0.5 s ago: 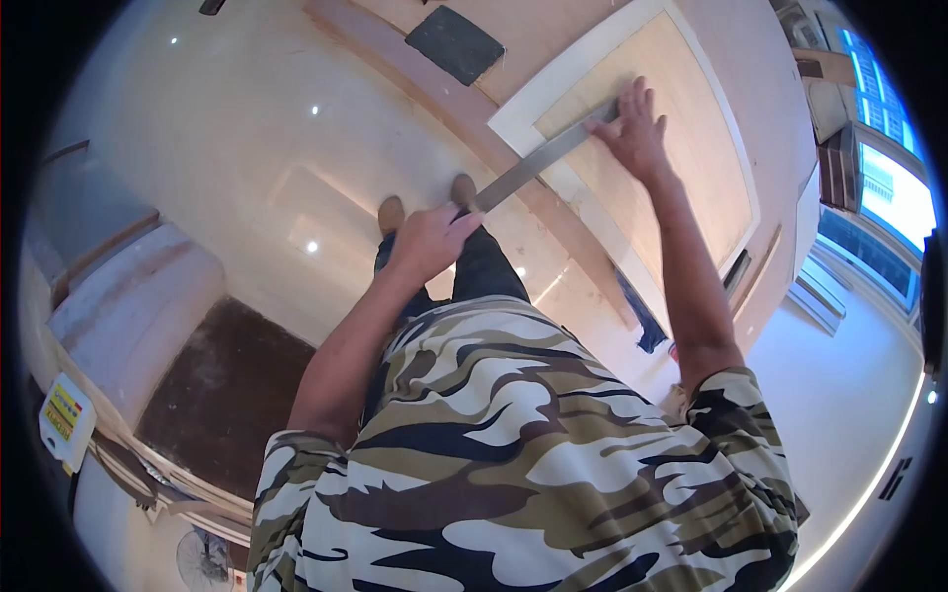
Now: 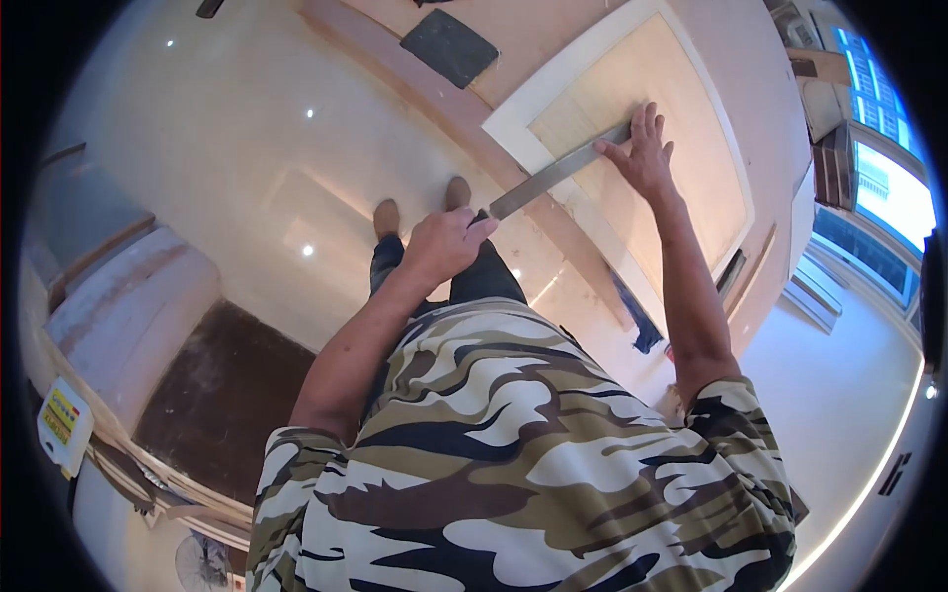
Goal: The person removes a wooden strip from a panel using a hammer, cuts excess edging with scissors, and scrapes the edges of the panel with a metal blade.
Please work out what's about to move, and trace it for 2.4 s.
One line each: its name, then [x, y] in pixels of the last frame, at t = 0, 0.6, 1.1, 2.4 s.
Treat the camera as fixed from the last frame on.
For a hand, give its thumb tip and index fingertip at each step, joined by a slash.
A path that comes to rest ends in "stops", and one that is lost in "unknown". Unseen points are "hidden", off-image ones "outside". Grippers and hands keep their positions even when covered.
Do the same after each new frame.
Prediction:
long flat metal blade: [557, 172] [518, 172] [523, 174] [570, 164]
left hand: [488, 223]/[465, 229] [443, 233]/[424, 239] [456, 228]/[435, 233] [496, 210]/[467, 215]
right hand: [587, 144]/[635, 104] [550, 147]/[605, 97] [555, 146]/[616, 104] [596, 155]/[655, 123]

